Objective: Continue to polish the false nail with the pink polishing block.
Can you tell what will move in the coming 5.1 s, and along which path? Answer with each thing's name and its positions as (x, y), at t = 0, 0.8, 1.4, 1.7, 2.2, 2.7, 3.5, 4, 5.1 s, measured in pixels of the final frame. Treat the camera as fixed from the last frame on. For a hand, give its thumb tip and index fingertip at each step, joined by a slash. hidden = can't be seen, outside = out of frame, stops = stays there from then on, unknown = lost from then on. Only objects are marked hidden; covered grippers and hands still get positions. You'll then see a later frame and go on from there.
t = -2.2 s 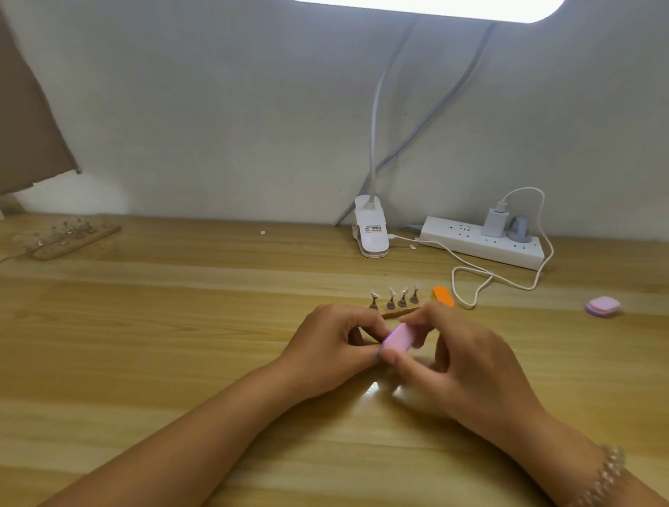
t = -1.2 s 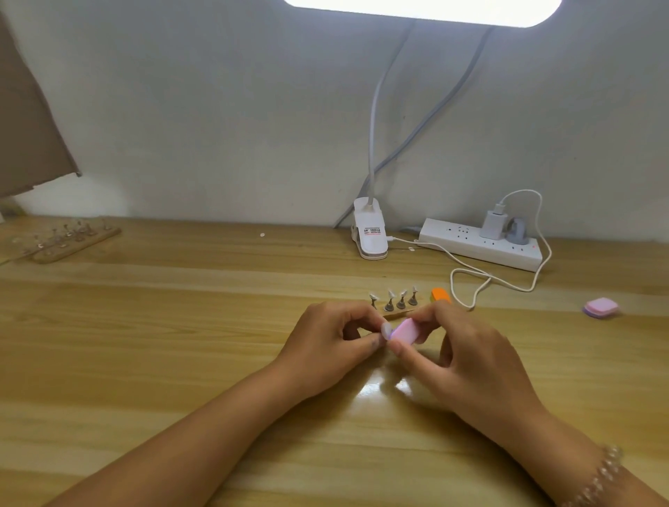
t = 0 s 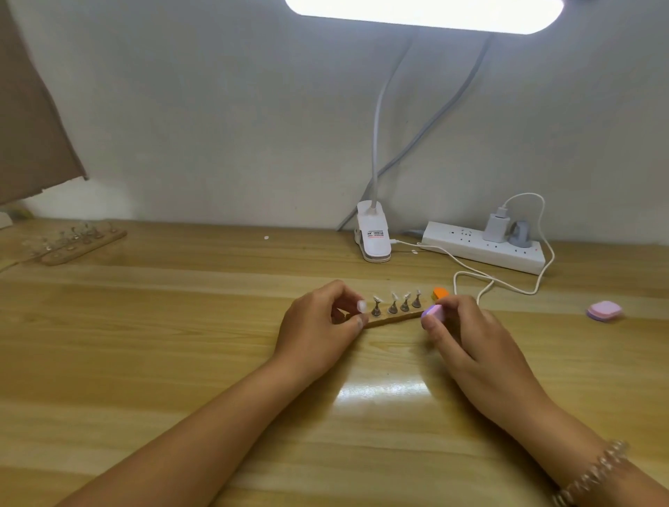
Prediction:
pink polishing block: (433, 314) (412, 331) (425, 318) (416, 330) (415, 330) (402, 340) (413, 325) stops
wide false nail on metal stand: (362, 307) (334, 305) stops
false nail on metal stand: (376, 303) (354, 303) (408, 345) hidden hidden hidden (398, 341) (395, 339) hidden
wooden nail stand base: (389, 316) (375, 317) (391, 318) stops
left hand: (365, 314)/(363, 309) (366, 312)/(360, 306) (410, 352)/(407, 344) (403, 351)/(408, 345) (400, 348)/(406, 344) (398, 350)/(402, 345) (393, 352)/(396, 346) (391, 348)/(402, 339) (396, 343)/(404, 341)
right hand: (431, 319)/(433, 310) (406, 341)/(410, 326) (415, 320)/(425, 315) (401, 342)/(420, 329) (403, 344)/(421, 333) (393, 353)/(407, 332) (402, 344)/(414, 316) (395, 346)/(416, 327) (395, 345)/(418, 325)

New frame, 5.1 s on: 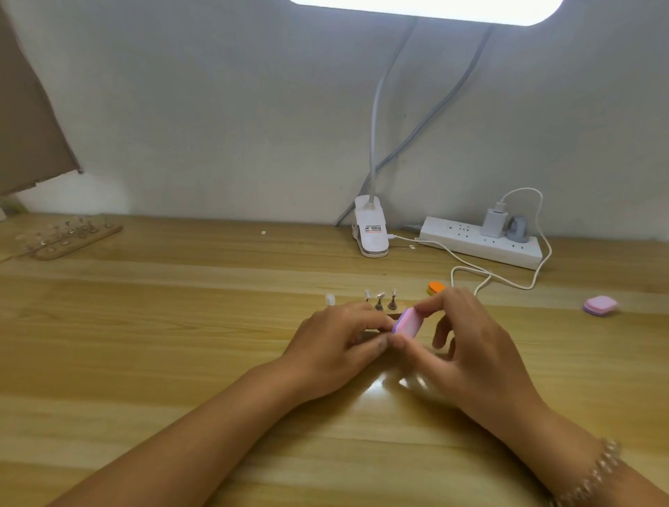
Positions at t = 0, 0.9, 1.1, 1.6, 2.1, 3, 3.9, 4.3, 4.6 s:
pink polishing block: (408, 323) (398, 331) (393, 338) (397, 338) (410, 323) (395, 341) (408, 320) (391, 340) (394, 335)
right hand: (391, 340)/(415, 319) (389, 343)/(406, 323) (385, 351)/(400, 325) (386, 352)/(405, 327) (397, 336)/(416, 322) (384, 354)/(404, 333) (397, 333)/(412, 316) (383, 353)/(398, 326) (384, 350)/(403, 322)

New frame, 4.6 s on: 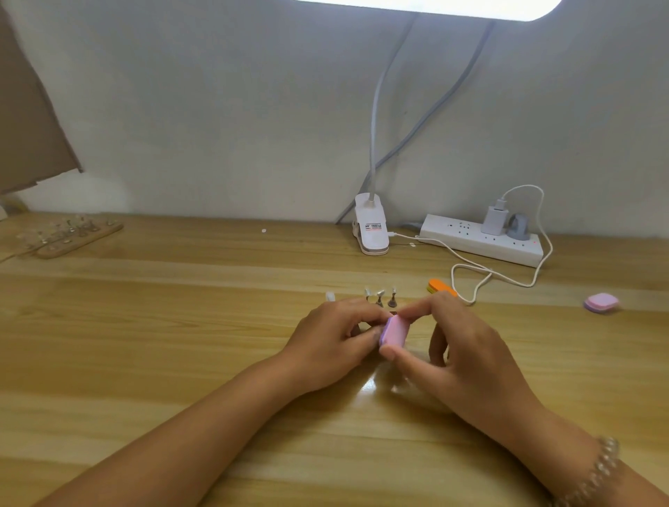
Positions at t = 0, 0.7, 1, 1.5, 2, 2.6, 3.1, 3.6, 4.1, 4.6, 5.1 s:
pink polishing block: (394, 332) (408, 318) (402, 326) (410, 318) (414, 315) (407, 312) (419, 323) (411, 330) (404, 326) (412, 321) (417, 319)
false nail on metal stand: hidden (394, 322) (396, 325) (400, 330) (405, 336) (394, 319) (404, 329) (390, 316) (393, 320) (396, 325) (399, 331)
left hand: (384, 332)/(398, 329) (389, 330)/(399, 331) (390, 334)/(401, 330) (400, 341)/(391, 338) (403, 346)/(403, 336) (386, 325)/(398, 327) (396, 332)/(407, 340) (382, 323)/(395, 327) (383, 330)/(398, 337) (389, 334)/(404, 334) (392, 332)/(402, 344)
right hand: (384, 348)/(403, 320) (395, 331)/(415, 317) (391, 337)/(411, 320) (395, 333)/(415, 314) (406, 323)/(411, 310) (398, 326)/(413, 306) (407, 332)/(412, 310) (410, 345)/(395, 313) (394, 352)/(403, 318) (397, 346)/(420, 320) (401, 347)/(424, 324)

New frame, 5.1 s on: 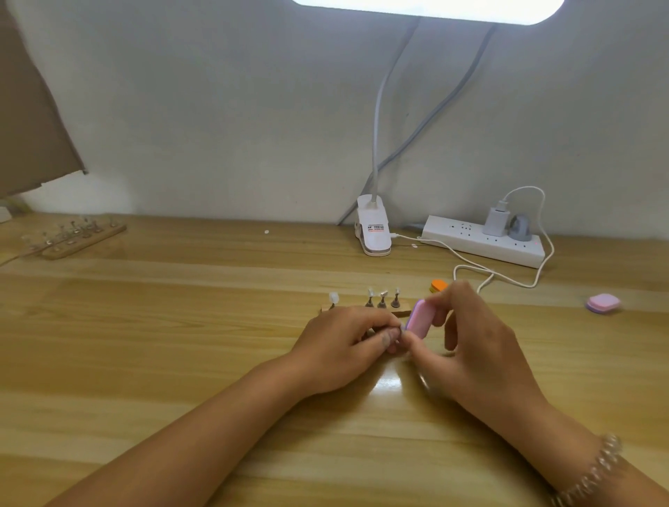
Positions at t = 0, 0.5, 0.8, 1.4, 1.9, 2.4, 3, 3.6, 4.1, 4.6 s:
pink polishing block: (420, 319) (412, 331) (409, 329) (407, 342) (410, 338) (428, 314) (411, 327) (409, 323) (412, 318) (417, 314)
false nail on metal stand: (402, 330) (399, 324) (399, 325) (399, 328) (399, 330) (397, 320) (397, 323) (394, 318) (398, 320) (401, 322)
left hand: (395, 332)/(406, 343) (390, 327)/(399, 341) (392, 332)/(407, 338) (392, 332)/(405, 339) (392, 331)/(407, 341) (387, 322)/(403, 330) (390, 327)/(404, 333) (387, 325)/(405, 330) (393, 332)/(406, 335) (392, 327)/(405, 336)
right hand: (404, 346)/(427, 324) (397, 355)/(424, 325) (395, 358)/(418, 330) (394, 367)/(418, 338) (396, 359)/(421, 334) (408, 334)/(443, 311) (395, 352)/(424, 327) (399, 343)/(422, 320) (398, 336)/(418, 319) (404, 336)/(422, 313)

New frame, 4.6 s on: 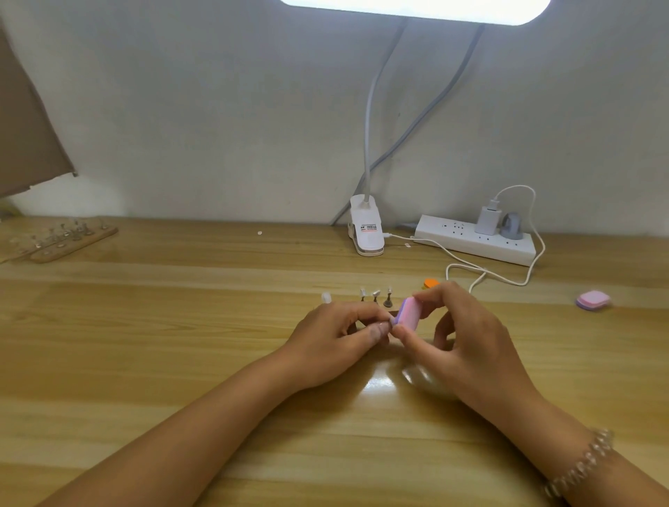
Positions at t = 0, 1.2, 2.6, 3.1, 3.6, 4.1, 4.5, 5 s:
pink polishing block: (408, 314) (413, 310) (394, 326) (393, 335) (425, 304) (408, 316) (404, 316) (410, 314)
right hand: (396, 336)/(413, 313) (404, 322)/(416, 308) (387, 341)/(395, 319) (380, 349)/(401, 329) (411, 316)/(428, 302) (395, 331)/(412, 314) (391, 336)/(407, 315) (397, 334)/(420, 314)

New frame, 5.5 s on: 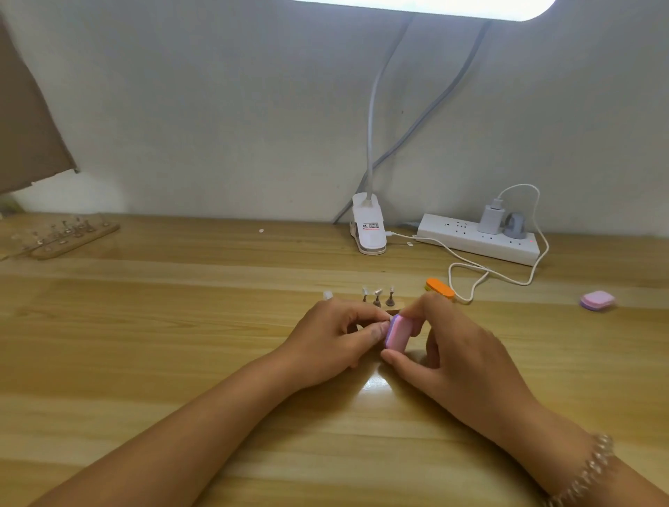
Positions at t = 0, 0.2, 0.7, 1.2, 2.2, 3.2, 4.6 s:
pink polishing block: (398, 332) (405, 326) (401, 335) (398, 332) (401, 322) (423, 310) (394, 325)
right hand: (386, 357)/(408, 327) (392, 350)/(415, 322) (391, 359)/(409, 333) (389, 357)/(405, 329) (389, 338)/(405, 319) (410, 321)/(425, 313) (388, 339)/(397, 316)

